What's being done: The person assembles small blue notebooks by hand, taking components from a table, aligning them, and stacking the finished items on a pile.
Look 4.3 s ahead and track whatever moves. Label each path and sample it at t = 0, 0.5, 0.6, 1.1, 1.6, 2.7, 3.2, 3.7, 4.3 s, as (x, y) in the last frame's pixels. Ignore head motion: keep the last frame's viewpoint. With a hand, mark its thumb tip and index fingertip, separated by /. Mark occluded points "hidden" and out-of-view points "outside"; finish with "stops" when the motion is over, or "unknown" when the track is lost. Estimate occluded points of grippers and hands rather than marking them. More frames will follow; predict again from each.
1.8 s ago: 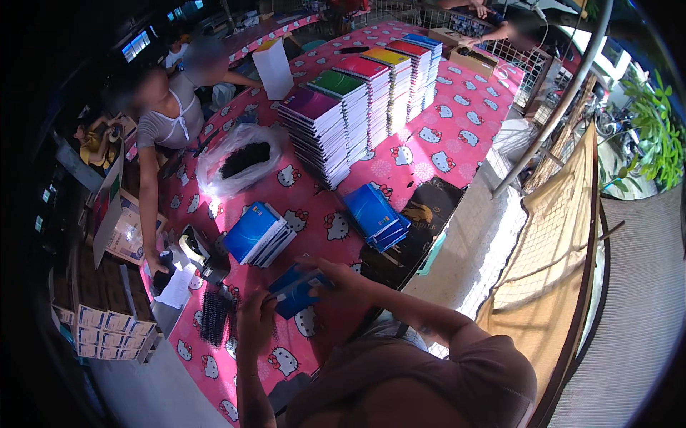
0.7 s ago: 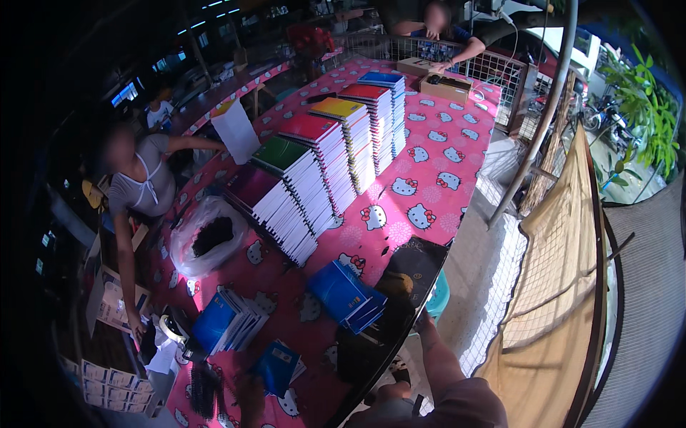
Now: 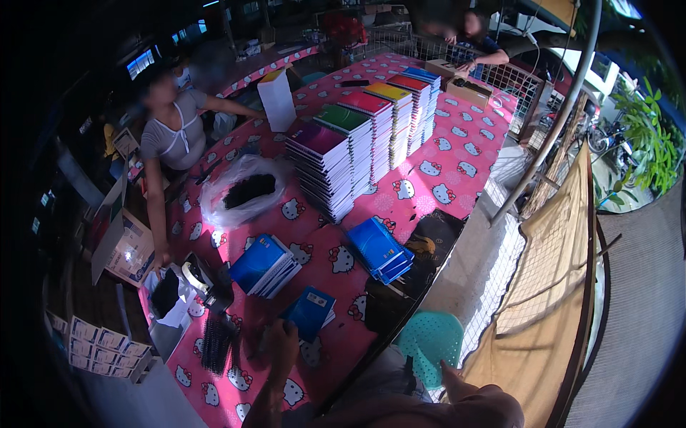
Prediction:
teal plastic stool: (431, 342) (444, 343) (443, 345) (438, 329) (429, 342) stops
small blue notebook: (309, 314) (313, 318) (314, 321) (309, 315) (353, 328) (336, 341) (342, 339) stops
black spiral binding coil: hidden hidden hidden hidden hidden (304, 365) (307, 366) (315, 366) (318, 361)
left hand: (290, 324)/(286, 327) (299, 330)/(294, 331) (299, 333)/(293, 333) (293, 331)/(287, 330) (338, 345)/(331, 344) (333, 349)/(316, 344) (348, 346)/(311, 341) (369, 353)/(335, 346) (361, 336)/(324, 326)
right hand: (438, 361)/(463, 363) (442, 341)/(463, 325) (438, 348)/(456, 333) (420, 317)/(423, 307) (388, 328)/(371, 306) (347, 336)/(338, 330) (347, 337)/(338, 332) (348, 342)/(337, 338) (353, 342)/(338, 339)

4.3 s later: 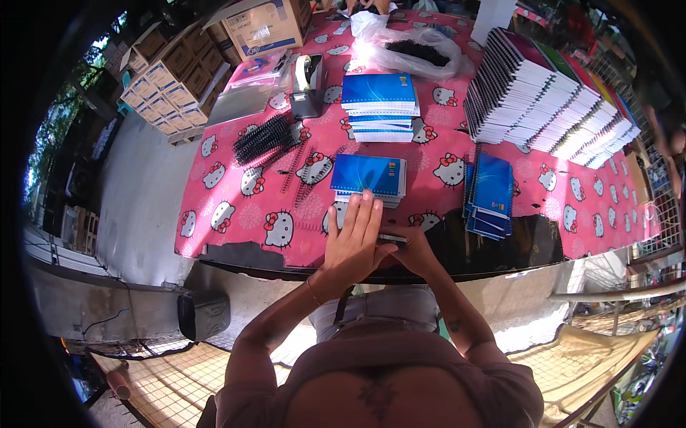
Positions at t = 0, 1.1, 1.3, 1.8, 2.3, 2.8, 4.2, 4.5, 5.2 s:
small blue notebook: (377, 238) (378, 237) (387, 236) (396, 244) (498, 187) (491, 178) stops
small blue notebook: (367, 174) (367, 174) (367, 174) (367, 174) (367, 174) (367, 176) (376, 197) (355, 216) (380, 225)
black spiral binding coil: (334, 229) (378, 234) (387, 236) (397, 243) (515, 184) hidden hidden hidden hidden
left hand: (395, 248)/(375, 205) (385, 246)/(387, 222) (387, 246)/(390, 230) (388, 251)/(393, 234) (369, 199)/(373, 180) (366, 198)/(372, 183) (338, 207)/(351, 180) (329, 230)/(337, 214) (340, 217)/(337, 198)
right hand: (382, 247)/(374, 230) (380, 248)/(376, 230) (397, 245)/(393, 228) (404, 238)/(407, 228) (522, 184)/(507, 169) (501, 182)/(519, 162) (392, 222)/(408, 175) (385, 201)/(385, 178) (394, 233)/(402, 221)

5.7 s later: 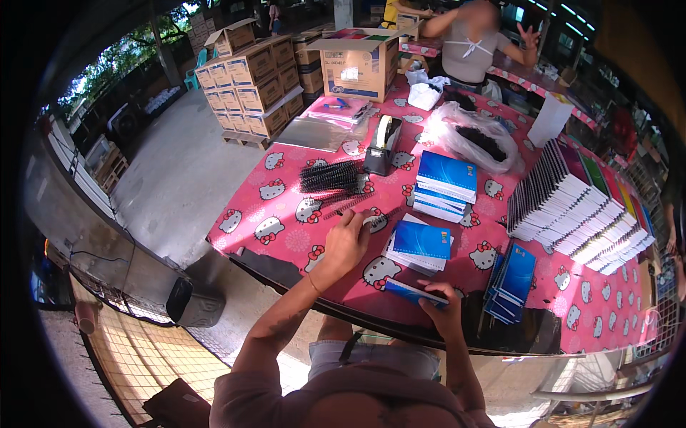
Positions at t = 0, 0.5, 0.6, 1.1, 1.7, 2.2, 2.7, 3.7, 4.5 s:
black spiral binding coil: (347, 216) (370, 258) (362, 262) (368, 273) (372, 269) (361, 247) (381, 258) (398, 276) (399, 285)
left hand: (364, 229)/(368, 215) (375, 276)/(384, 257) (370, 264)/(364, 255) (373, 282)/(379, 270) (392, 287)/(395, 272) (399, 297)/(396, 267) (404, 310)/(397, 268) (411, 323)/(409, 284) (408, 300)/(409, 279)
right hand: (420, 299)/(426, 290) (418, 302)/(417, 288) (417, 300)/(416, 286) (418, 299)/(417, 286) (422, 301)/(420, 288) (423, 297)/(423, 283) (425, 296)/(425, 281) (415, 294)/(417, 279) (408, 304)/(408, 288)

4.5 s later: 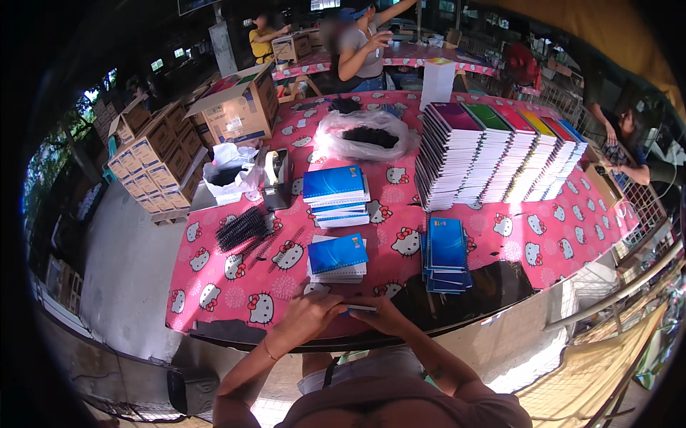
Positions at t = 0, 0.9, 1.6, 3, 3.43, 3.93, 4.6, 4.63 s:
small blue notebook: (352, 308) (347, 302) (344, 309) (474, 224) (450, 245) stops
small blue notebook: (338, 253) (338, 253) (338, 253) (337, 250) (337, 251) (347, 278) (358, 297) (362, 299)
black spiral binding coil: (332, 303) (340, 293) (346, 306) (477, 194) (446, 221) (446, 221) hidden hidden
left hand: (345, 314)/(339, 295) (376, 342)/(363, 304) (367, 322)/(365, 303) (342, 281)/(344, 265) (333, 275)/(337, 263) (344, 287)/(349, 273) (344, 309)/(341, 287) (344, 309)/(342, 287)
right hand: (352, 316)/(346, 302) (360, 308)/(353, 291) (355, 318)/(350, 307) (482, 229)/(483, 210) (408, 267)/(403, 242) (358, 294)/(368, 257) (360, 304)/(373, 278) (361, 303)/(374, 277)

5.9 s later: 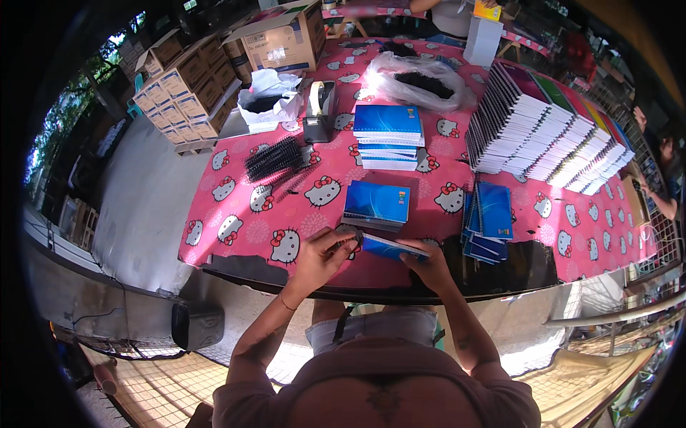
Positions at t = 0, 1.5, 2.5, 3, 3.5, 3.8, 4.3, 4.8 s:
small blue notebook: (393, 248) (387, 255) (394, 254) (389, 245) (386, 251) (378, 249) (404, 252) (410, 252)
black spiral binding coil: (341, 231) (343, 229) (357, 224) (349, 220) (366, 236) (371, 242) (402, 243) (413, 242)
left hand: (349, 244)/(351, 234) (362, 246)/(360, 228) (398, 274)/(375, 226) (399, 279)/(385, 233) (406, 285)/(398, 242) (407, 292)/(401, 252) (404, 259)/(406, 248) (400, 257)/(407, 240)
right hand: (401, 257)/(397, 242) (398, 260)/(395, 241) (393, 259)/(391, 242) (389, 259)/(387, 239) (392, 264)/(388, 245) (391, 266)/(387, 248) (420, 259)/(416, 247) (428, 253)/(434, 236)

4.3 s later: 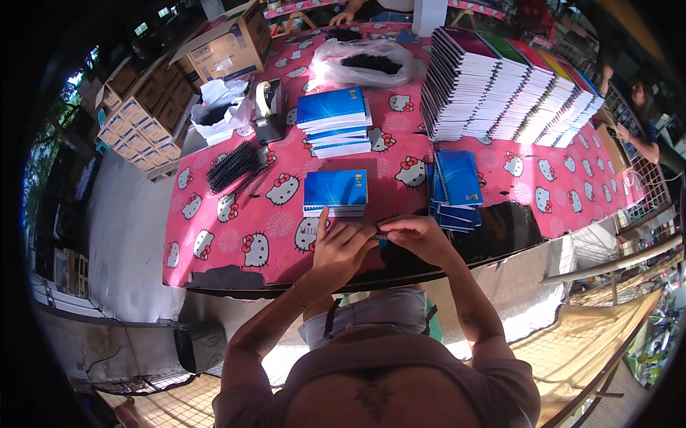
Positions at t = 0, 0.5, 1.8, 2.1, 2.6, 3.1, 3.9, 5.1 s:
small blue notebook: (370, 235) (375, 235) (460, 184) stops
small blue notebook: (336, 188) (336, 188) (338, 203) (356, 235) stops
black spiral binding coil: (367, 227) (376, 225) (443, 186) stops
black spiral binding coil: hidden hidden hidden (250, 188) (260, 183) (302, 240) (300, 226) (350, 230)
left hand: (373, 243)/(372, 232) (366, 242)/(369, 224) (333, 217)/(335, 201) (357, 240)/(347, 213) (272, 181)/(268, 170) (311, 245)/(309, 235) (340, 244)/(327, 213) (374, 278)/(359, 237)
right hand: (389, 240)/(383, 229) (395, 233)/(397, 215) (375, 224)/(382, 184) (367, 236)/(373, 211) (368, 243)/(367, 223) (368, 245)/(362, 232) (367, 242)/(364, 228) (365, 247)/(360, 217)

